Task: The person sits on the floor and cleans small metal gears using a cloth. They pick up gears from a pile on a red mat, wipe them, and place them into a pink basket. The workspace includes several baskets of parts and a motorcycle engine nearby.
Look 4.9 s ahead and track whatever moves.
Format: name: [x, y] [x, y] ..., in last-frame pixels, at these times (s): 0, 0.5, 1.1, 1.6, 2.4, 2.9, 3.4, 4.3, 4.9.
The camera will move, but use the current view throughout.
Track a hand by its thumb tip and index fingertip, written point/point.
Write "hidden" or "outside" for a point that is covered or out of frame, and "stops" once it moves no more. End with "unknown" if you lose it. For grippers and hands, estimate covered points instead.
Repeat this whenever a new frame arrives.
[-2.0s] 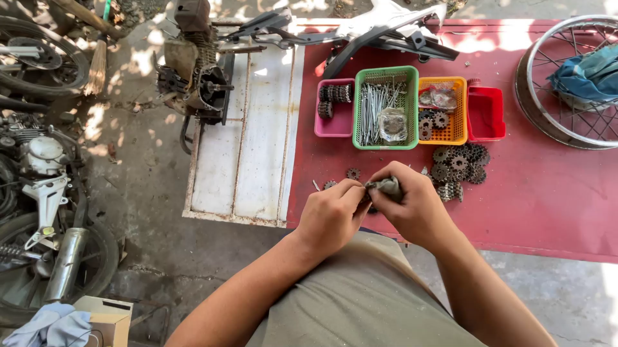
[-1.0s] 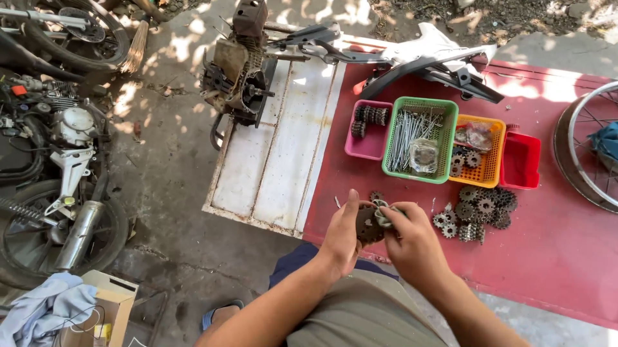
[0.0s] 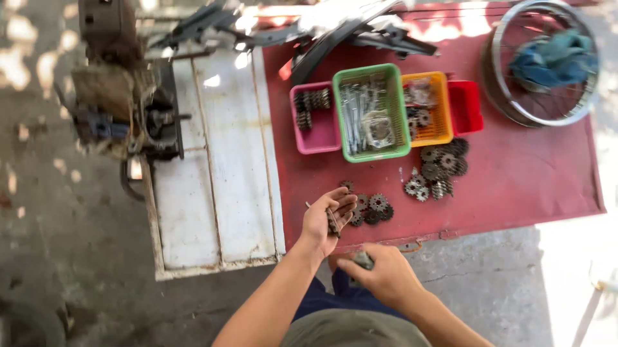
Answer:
green cleaning cloth: [362, 261] [312, 160] [304, 123] [307, 124] [393, 211] [386, 213] [370, 199] [380, 232] [391, 235]
small dark metal gear: [332, 222] [314, 141] [294, 114] hidden hidden hidden [291, 118] hidden hidden
small dark metal gear: [379, 202] [379, 202] [379, 202] [379, 202] [379, 202] [379, 202] [360, 202] hidden hidden
left hand: [333, 205]/[344, 190] [299, 145]/[298, 148] [295, 128]/[292, 117] [292, 130]/[293, 117] [307, 130]/[305, 124] [325, 124]/[326, 112] [366, 199]/[361, 194] [359, 211]/[383, 199] [366, 207]/[399, 184]
right hand: [344, 266]/[363, 271] [310, 151]/[316, 157] [300, 125]/[297, 118] [310, 119]/[306, 111] [392, 203]/[389, 201] [387, 208]/[387, 205] [367, 203]/[370, 195] [382, 265]/[381, 243] [398, 243]/[392, 225]

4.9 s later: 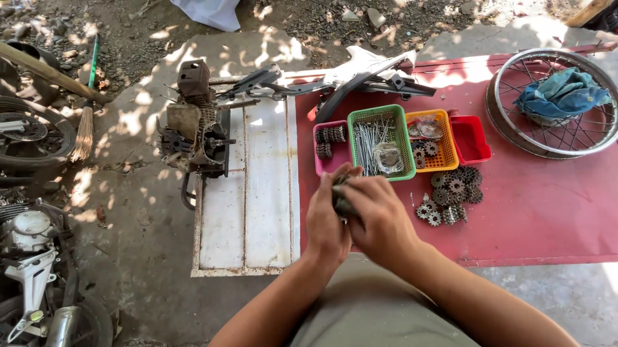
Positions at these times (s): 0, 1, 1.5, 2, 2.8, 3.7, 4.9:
green cleaning cloth: [342, 198] [335, 198] [353, 206] [329, 209] [398, 204] [382, 215] [411, 212]
small dark metal gear: hidden [338, 181] [311, 197] [309, 209] [330, 205] [362, 222] [370, 213]
left hand: [323, 175]/[350, 164] [299, 160]/[348, 154] [297, 173]/[310, 159] [294, 186]/[333, 178] [306, 201]/[348, 174] [351, 203]/[367, 221] [357, 213]/[384, 205]
right hand: [349, 206]/[341, 188] [335, 227]/[320, 204] [354, 213]/[343, 197] [326, 215]/[323, 195] [400, 206]/[392, 180] [385, 232]/[366, 219] [404, 201]/[416, 196]

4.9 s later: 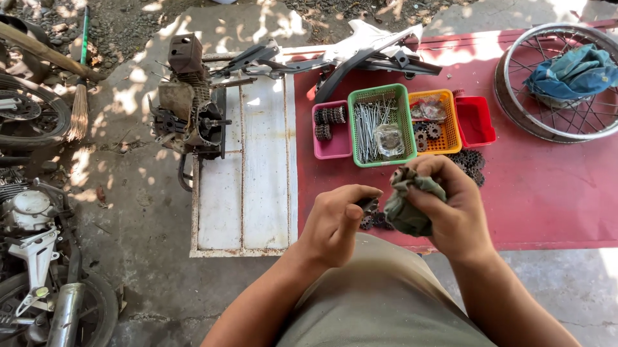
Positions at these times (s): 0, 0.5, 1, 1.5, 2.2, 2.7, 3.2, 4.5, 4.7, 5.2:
green cleaning cloth: [411, 203] [387, 208] [388, 215] [404, 205] [408, 204] [399, 207] [390, 208] [381, 204] [379, 209] [381, 202]
small dark metal gear: [367, 203] [367, 205] [370, 203] [370, 202] [376, 202] [378, 206] [365, 208] [349, 204] [348, 208] [359, 203]
left hand: [353, 204]/[383, 196] [394, 224]/[374, 190] [354, 200]/[388, 188] [351, 185]/[379, 195] [381, 211]/[392, 193] [377, 216]/[386, 195] [373, 213]/[378, 194] [358, 200]/[363, 188] [356, 202]/[361, 195] [360, 208]/[361, 200]
right hand: [404, 192]/[417, 187] [383, 207]/[374, 196] [382, 209]/[370, 197] [400, 192]/[389, 182] [403, 198]/[390, 187] [393, 201]/[387, 193] [382, 204]/[370, 195] [369, 200]/[360, 188] [369, 207]/[355, 195] [374, 190]/[362, 181]

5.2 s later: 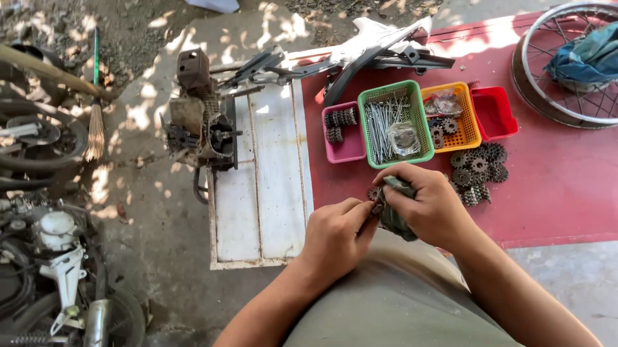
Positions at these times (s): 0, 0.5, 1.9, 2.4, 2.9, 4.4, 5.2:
green cleaning cloth: [396, 207] [388, 205] [398, 206] [390, 204] [403, 202] [391, 211] [385, 219]
small dark metal gear: [374, 209] [370, 207] [367, 197] [364, 199] [373, 196] [362, 204] [364, 209]
left hand: [375, 215]/[376, 206] [372, 215]/[369, 206] [372, 198]/[375, 188] [372, 197]/[374, 185] [372, 199]/[375, 190] [365, 205]/[370, 194] [362, 206]/[368, 200]
right hand: [388, 195]/[376, 186] [372, 197]/[369, 186] [385, 198]/[380, 185] [381, 194]/[371, 181] [399, 177]/[387, 181] [379, 198]/[377, 194] [376, 212]/[367, 200]

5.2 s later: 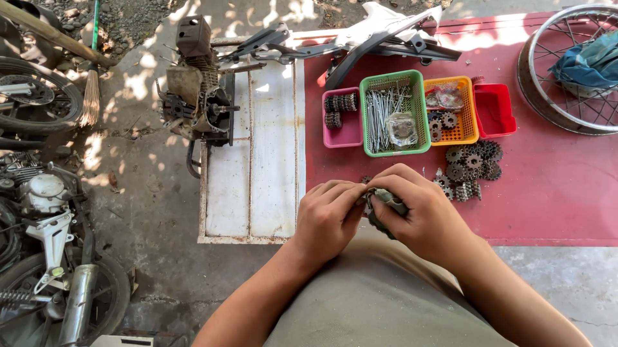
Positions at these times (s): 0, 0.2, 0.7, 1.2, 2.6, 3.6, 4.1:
green cleaning cloth: [385, 208] [386, 208] [406, 204] [401, 198] [393, 208] [432, 195] [411, 199]
small dark metal gear: [364, 197] [366, 198] [373, 191] [375, 196] [367, 200] [400, 193] [390, 195]
left hand: [362, 194]/[369, 188] [366, 194]/[369, 187] [366, 195]/[371, 187] [372, 198]/[375, 191] [371, 202]/[376, 191] [400, 199]/[406, 185] [390, 203]/[390, 190]
right hand: [376, 201]/[368, 188] [373, 201]/[371, 192] [391, 190]/[385, 183] [390, 184]/[384, 176] [378, 202]/[371, 188] [425, 183]/[416, 175] [404, 196]/[397, 186]

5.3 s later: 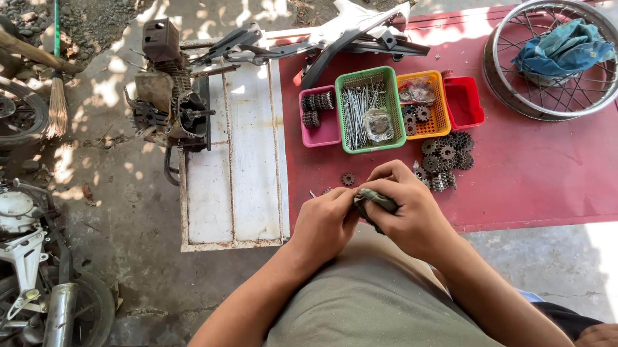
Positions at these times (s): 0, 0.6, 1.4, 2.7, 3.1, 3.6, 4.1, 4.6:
green cleaning cloth: [374, 206] [389, 197] [372, 203] [378, 201] [370, 206] [366, 210] [358, 214] [355, 210]
small dark metal gear: hidden [362, 197] [353, 200] [349, 191] [339, 195] [343, 200] [342, 206] [339, 204]
left hand: [357, 208]/[361, 193] [356, 211]/[354, 197] [350, 209]/[348, 198] [354, 193]/[355, 179] [343, 195]/[351, 186] [341, 203]/[346, 193] [339, 211]/[342, 195] [336, 211]/[338, 198]
right hand: [370, 204]/[358, 194] [382, 191]/[372, 181] [367, 199]/[354, 188] [369, 185]/[363, 180] [359, 194]/[354, 185] [358, 191]/[349, 189] [352, 208]/[345, 197] [350, 202]/[345, 195]

